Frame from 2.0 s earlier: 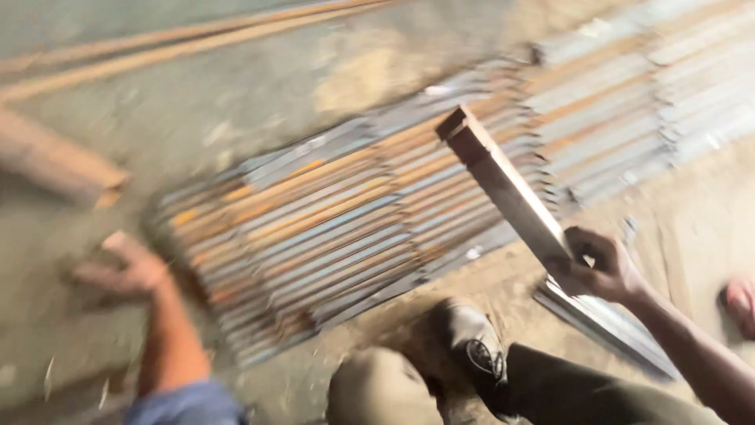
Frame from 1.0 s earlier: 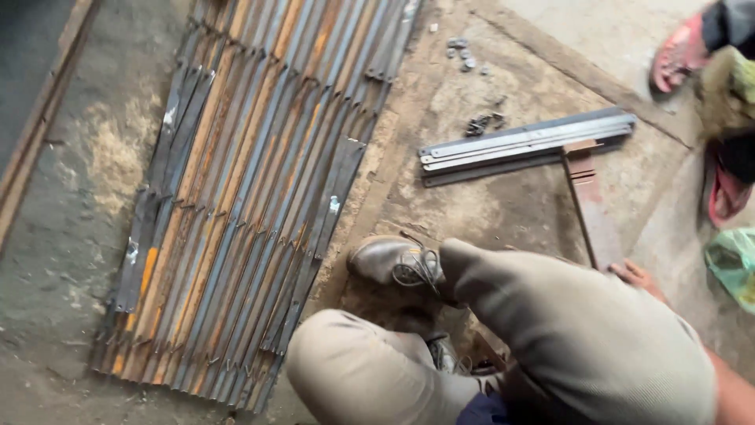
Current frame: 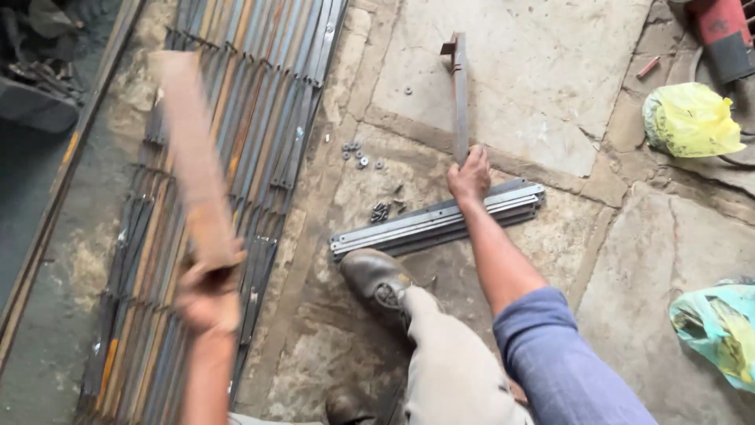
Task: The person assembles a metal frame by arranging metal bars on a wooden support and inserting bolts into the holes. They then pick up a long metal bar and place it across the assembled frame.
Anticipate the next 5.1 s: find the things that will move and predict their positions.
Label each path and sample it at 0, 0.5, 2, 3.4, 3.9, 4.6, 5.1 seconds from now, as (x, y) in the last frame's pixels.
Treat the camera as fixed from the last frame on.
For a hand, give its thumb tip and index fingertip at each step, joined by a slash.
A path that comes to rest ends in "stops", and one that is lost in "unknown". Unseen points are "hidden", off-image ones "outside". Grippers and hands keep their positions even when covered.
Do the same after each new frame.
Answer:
notched steel support bar with end bracket: (460, 100) (473, 85) (504, 58) stops
rusty brown support bar: (195, 165) (394, 98) (430, 54) stops
set of flat steel bars with holes: (436, 223) (436, 223) (424, 227) (446, 173) (453, 116) (454, 109) (455, 107)
left hand: (200, 270)/(204, 239) (388, 169)/(368, 155) (381, 250)/(382, 215) (388, 177)/(397, 165) (419, 143)/(403, 91) (423, 130)/(403, 89) (427, 120)/(404, 75)
right hand: (458, 163)/(472, 153) (464, 156)/(481, 147) (476, 237)/(473, 214) (501, 190)/(496, 180) (472, 132)/(486, 98) (473, 120)/(492, 88) (474, 110)/(496, 79)

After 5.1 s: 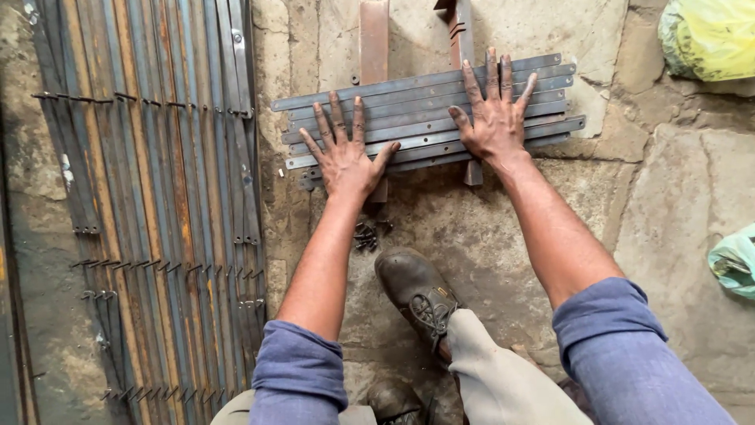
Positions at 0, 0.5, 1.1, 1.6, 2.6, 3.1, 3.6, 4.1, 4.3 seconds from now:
set of flat steel bars with holes: (427, 120) (428, 120) (436, 107) (431, 109) (443, 121) (439, 109) (432, 125) stops
left hand: (398, 145)/(355, 98) (401, 144)/(359, 93) (408, 150)/(374, 98) (400, 126)/(366, 67) (410, 182)/(382, 134) (421, 176)/(440, 77) (330, 89)/(280, 52) (280, 91)/(273, 74) (250, 122)/(263, 97)
right hand: (451, 111)/(469, 64) (449, 107)/(472, 59) (452, 119)/(475, 78) (447, 96)/(474, 55) (450, 171)/(454, 121) (440, 102)/(453, 51) (614, 75)/(608, 44) (608, 73)/(584, 51) (647, 100)/(611, 76)

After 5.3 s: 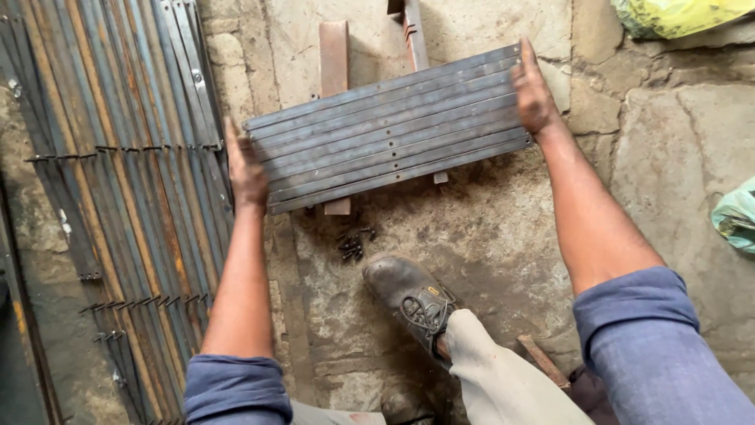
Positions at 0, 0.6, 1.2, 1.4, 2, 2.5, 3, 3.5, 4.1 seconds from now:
handful of small dark bolts: (354, 244) (354, 244) (354, 244) (354, 244) (354, 238) (358, 230) (348, 163) (360, 161) (280, 144)
left hand: (248, 137)/(225, 113) (383, 189)/(375, 95) (292, 247)/(287, 248) (325, 255)/(316, 242) (338, 254)/(338, 241) (337, 239)/(333, 229) (316, 168)/(311, 161) (222, 137)/(218, 137) (217, 154)/(211, 150)
right hand: (512, 65)/(523, 32) (431, 103)/(449, 54) (537, 98)/(539, 77) (400, 231)/(390, 222) (363, 244)/(351, 232) (358, 237)/(348, 226) (353, 163)/(348, 150) (351, 169)/(345, 155) (257, 144)/(249, 141)

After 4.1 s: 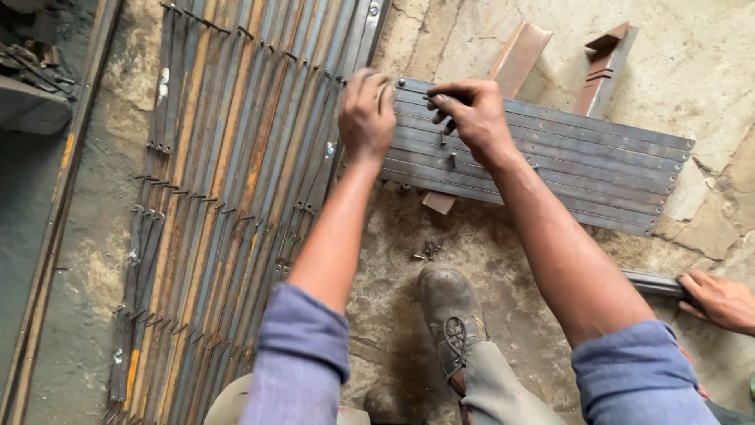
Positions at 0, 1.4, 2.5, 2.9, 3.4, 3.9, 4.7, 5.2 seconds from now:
handful of small dark bolts: (441, 109) (408, 101) (459, 140) (475, 134) hidden hidden hidden hidden
left hand: (386, 90)/(381, 82) (389, 198)/(388, 190) (387, 100)/(388, 95) (386, 97)/(386, 95) (403, 117)/(400, 90) (324, 200)/(314, 179) (421, 247)/(452, 238) (422, 248)/(441, 239)
right hand: (435, 101)/(426, 94) (401, 99)/(395, 94) (447, 145)/(454, 133) (476, 123)/(472, 119) outside outside outside outside

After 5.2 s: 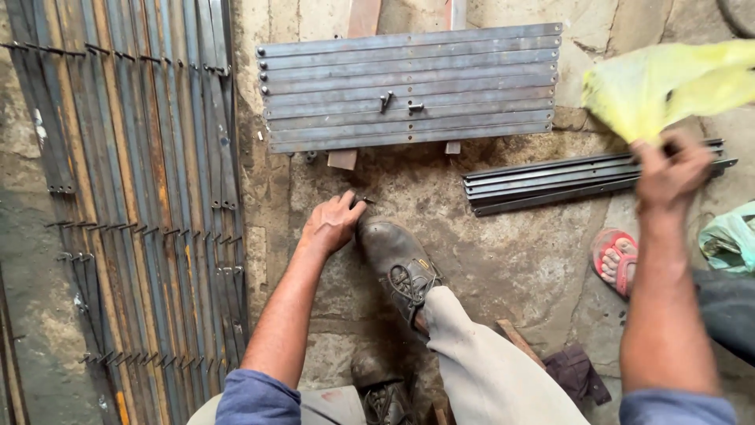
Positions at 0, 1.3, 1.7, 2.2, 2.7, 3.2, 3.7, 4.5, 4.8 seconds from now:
yellow plastic bag of bolts: (649, 90) (578, 152) stops
left hand: (345, 222)/(360, 208) (266, 131)/(259, 131) (266, 134)/(262, 133) (254, 122)/(246, 126) (269, 129)/(265, 121) (274, 124)/(270, 121) (281, 157)/(275, 158) (350, 214)/(346, 204) (290, 174)/(289, 170)
right hand: (643, 153)/(642, 156) (415, 111)/(414, 100) (348, 105)/(340, 99) (277, 110)/(272, 103) (275, 109)/(271, 107) (323, 123)/(314, 110) (293, 132)/(295, 128) (309, 169)/(315, 162) (371, 217)/(370, 206)

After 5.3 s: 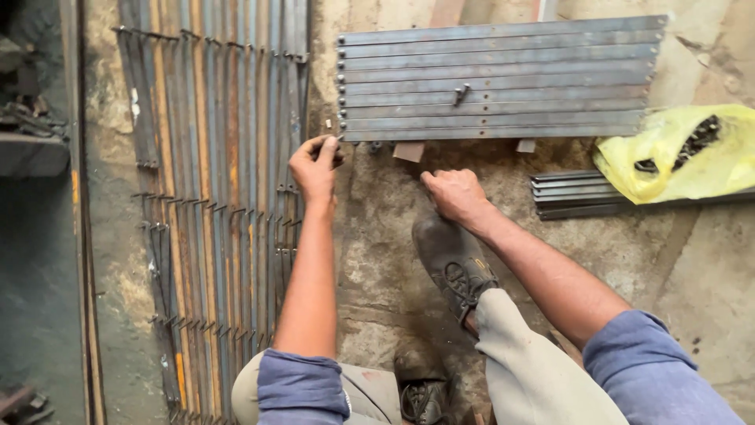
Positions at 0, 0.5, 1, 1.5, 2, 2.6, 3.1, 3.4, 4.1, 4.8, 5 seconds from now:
yellow plastic bag of bolts: (677, 153) (677, 153) (677, 153) (677, 153) (652, 150) (653, 140) (676, 142) (691, 140) (694, 118) (664, 113) (664, 113)
left hand: (333, 138)/(333, 136) (328, 129)/(322, 130) (330, 124)/(325, 128) (330, 121)/(325, 125) (341, 119)/(326, 117) (469, 82)/(474, 68) (483, 101)/(482, 90) (438, 176)/(440, 166) (427, 291)/(435, 282) (463, 256)/(471, 240) (479, 206)/(492, 193)
right hand: (435, 194)/(431, 184) (639, 116)/(648, 105) (653, 120)/(658, 118) (687, 124)/(678, 121) (674, 142)/(686, 115) (661, 156)/(683, 116) (695, 155)/(723, 120) (715, 157)/(742, 124) outside outside outside

